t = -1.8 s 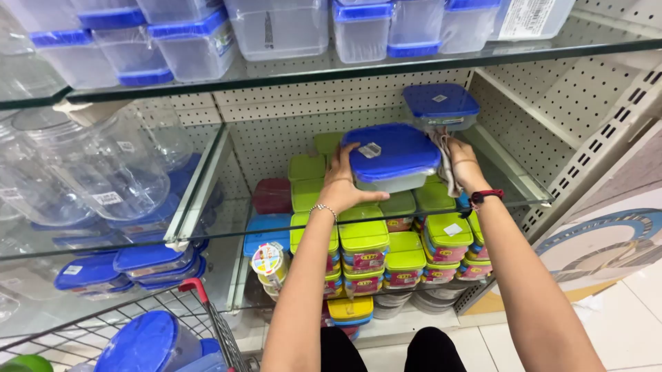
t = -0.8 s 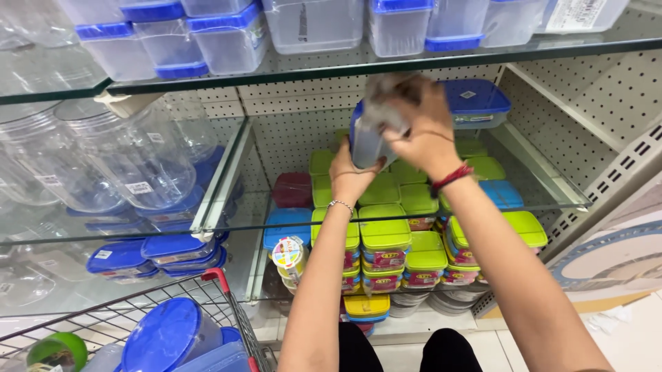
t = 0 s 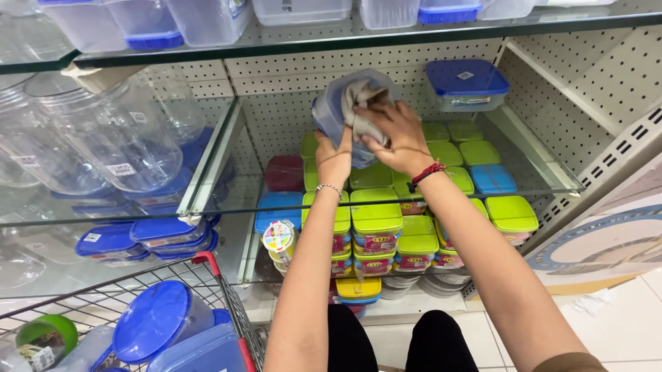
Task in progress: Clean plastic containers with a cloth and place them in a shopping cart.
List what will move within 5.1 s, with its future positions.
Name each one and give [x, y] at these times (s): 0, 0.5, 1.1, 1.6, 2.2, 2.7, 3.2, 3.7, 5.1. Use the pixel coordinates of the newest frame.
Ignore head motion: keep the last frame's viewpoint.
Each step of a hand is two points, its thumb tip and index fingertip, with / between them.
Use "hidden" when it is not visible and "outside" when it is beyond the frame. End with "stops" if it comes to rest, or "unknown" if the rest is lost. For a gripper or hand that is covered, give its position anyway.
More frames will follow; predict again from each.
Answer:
patterned cleaning cloth: [363, 110] [422, 131] [439, 101] [439, 101] [439, 101] [380, 177] outside outside [505, 226]
blue-lidded clear container with angled corners: [350, 112] [371, 122] [525, 79] [551, 46] [589, 70] stops
tall oval container with blue lid: hidden hidden hidden hidden hidden outside outside outside [367, 165]
left hand: [350, 125]/[325, 128] [344, 122]/[323, 126] [423, 130]/[417, 89] [474, 103]/[487, 60] [444, 110]/[430, 72] [363, 136]/[366, 133] [151, 314]/[138, 294] outside [374, 194]/[277, 153]
right hand: [364, 141]/[357, 111] [417, 105]/[423, 111] [476, 100]/[512, 72] [498, 92]/[538, 70] [503, 96]/[543, 91] [391, 165]/[391, 141] [199, 333]/[146, 308] [173, 312]/[159, 323] [419, 164]/[442, 91]

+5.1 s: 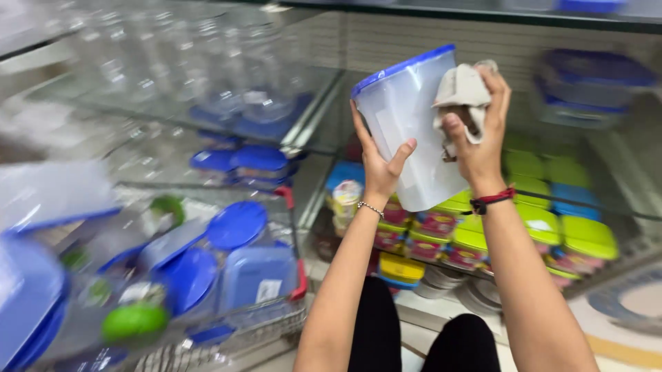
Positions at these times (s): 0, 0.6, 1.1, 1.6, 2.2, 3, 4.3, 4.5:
patterned cleaning cloth: [462, 99] [520, 106] [505, 120] [543, 92] [501, 128] [518, 128] [532, 122] [554, 124]
tall oval container with blue lid: [414, 129] [461, 147] [464, 150] [490, 143] [495, 156] [469, 135] [465, 107] [472, 106]
left hand: [412, 142]/[351, 101] [456, 134]/[427, 116] [450, 126]/[435, 97] [472, 132]/[452, 116] [451, 132]/[435, 105] [470, 149]/[463, 119] [465, 126]/[455, 112] [473, 110]/[462, 98]
right hand: [449, 119]/[480, 75] [499, 132]/[522, 95] [482, 152]/[484, 128] [527, 114]/[544, 79] [477, 161]/[489, 139] [507, 137]/[535, 124] [534, 117]/[550, 116] [567, 118]/[548, 116]

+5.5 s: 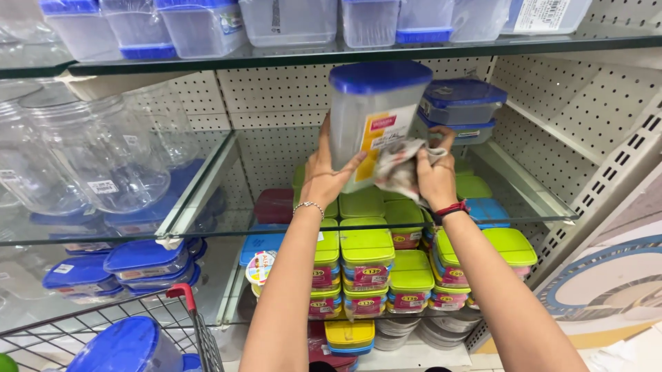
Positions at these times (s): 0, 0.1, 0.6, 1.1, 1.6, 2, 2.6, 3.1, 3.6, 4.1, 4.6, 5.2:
patterned cleaning cloth: [400, 167] [413, 163] [391, 165] [396, 146] [393, 148] [392, 146] [394, 143] [403, 148] [375, 169] [178, 251] outside outside
tall oval container with blue lid: [376, 124] [376, 125] [392, 102] [391, 96] [391, 97] [393, 97] [394, 96] [396, 89] stops
left hand: [366, 156]/[323, 113] [366, 148]/[331, 112] [377, 143]/[349, 114] [375, 147]/[374, 120] [379, 150]/[375, 129] [375, 147]/[380, 132] [378, 145]/[375, 130] [379, 144]/[370, 136] [366, 183]/[359, 161] [93, 294]/[80, 276] outside outside
right hand: [419, 152]/[428, 130] [424, 146]/[437, 125] [399, 157]/[424, 120] [401, 145]/[418, 121] [402, 144]/[406, 123] [402, 142]/[409, 120] [403, 137]/[408, 119] [409, 140]/[419, 136] [386, 163]/[391, 165] [152, 241]/[161, 240] outside outside

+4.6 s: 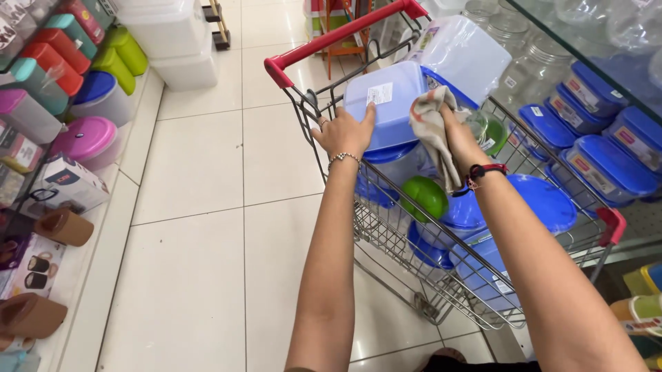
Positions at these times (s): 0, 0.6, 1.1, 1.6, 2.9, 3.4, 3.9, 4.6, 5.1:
patterned cleaning cloth: [434, 132] [500, 134] outside outside outside outside outside outside outside
square container with blue lid: [385, 103] [437, 77] outside outside outside outside outside outside outside
left hand: [373, 107]/[343, 119] [422, 79]/[369, 78] outside outside outside outside outside outside outside
right hand: [444, 100]/[425, 111] [510, 80]/[478, 88] outside outside outside outside outside outside outside

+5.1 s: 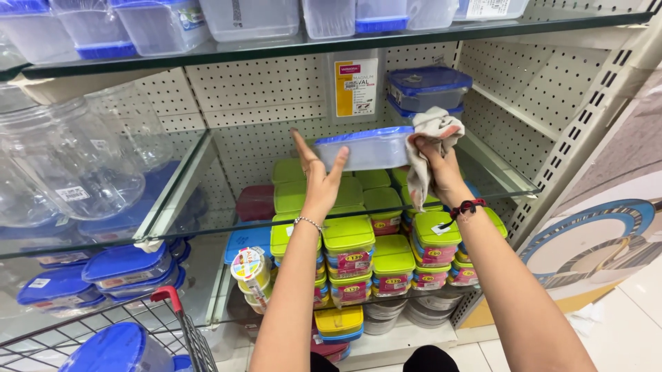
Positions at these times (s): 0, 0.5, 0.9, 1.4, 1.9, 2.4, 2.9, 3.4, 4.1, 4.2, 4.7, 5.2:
patterned cleaning cloth: [429, 145] [435, 139] [391, 138] [362, 110] [355, 141] [396, 156] [408, 167] stops
square container with blue lid: [367, 149] [373, 137] [366, 137] [362, 137] [368, 135] [333, 126] [419, 81] [440, 77] [430, 74] [430, 75] [427, 80] [427, 80]
left hand: [346, 152]/[293, 129] [356, 154]/[327, 151] [338, 145]/[329, 151] [335, 145]/[318, 151] [332, 147]/[325, 150] [320, 140]/[304, 145] [401, 123]/[425, 88] [428, 92]/[442, 50] [428, 111]/[422, 70] [428, 115]/[419, 74] [417, 114]/[419, 79] [396, 140]/[379, 110]
right hand: [425, 140]/[420, 132] [434, 136]/[428, 129] [380, 170]/[383, 149] [365, 124]/[371, 117] [363, 154]/[356, 130] [398, 156]/[404, 139] [428, 124]/[458, 81] [466, 91]/[485, 72] [446, 110]/[462, 78] [445, 108]/[470, 75] [437, 124]/[468, 82] [430, 154]/[437, 129]

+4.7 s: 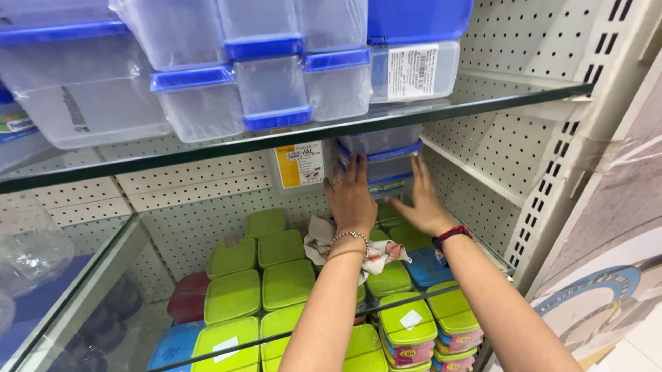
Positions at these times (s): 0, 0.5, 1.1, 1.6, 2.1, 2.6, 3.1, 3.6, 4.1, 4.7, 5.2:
patterned cleaning cloth: [367, 251] [367, 251] [165, 366] outside outside [165, 302] [287, 262] [248, 266] [304, 261] [282, 252] [266, 262]
square container with split blue lid: hidden hidden outside outside outside outside [239, 313] [277, 294] [258, 314] [264, 308] [261, 309]
left hand: [365, 190]/[361, 155] [348, 216]/[326, 186] [124, 305]/[119, 280] outside outside outside [244, 285]/[226, 251] [241, 260]/[251, 254] [231, 270]/[246, 256] [234, 266]/[241, 254] [233, 267]/[240, 255]
right hand: [388, 199]/[414, 153] [380, 240]/[390, 203] outside outside outside [150, 326]/[141, 289] [284, 287]/[287, 257] [236, 273]/[233, 253] [298, 268]/[294, 253] [271, 259]/[267, 246] [254, 272]/[255, 261]

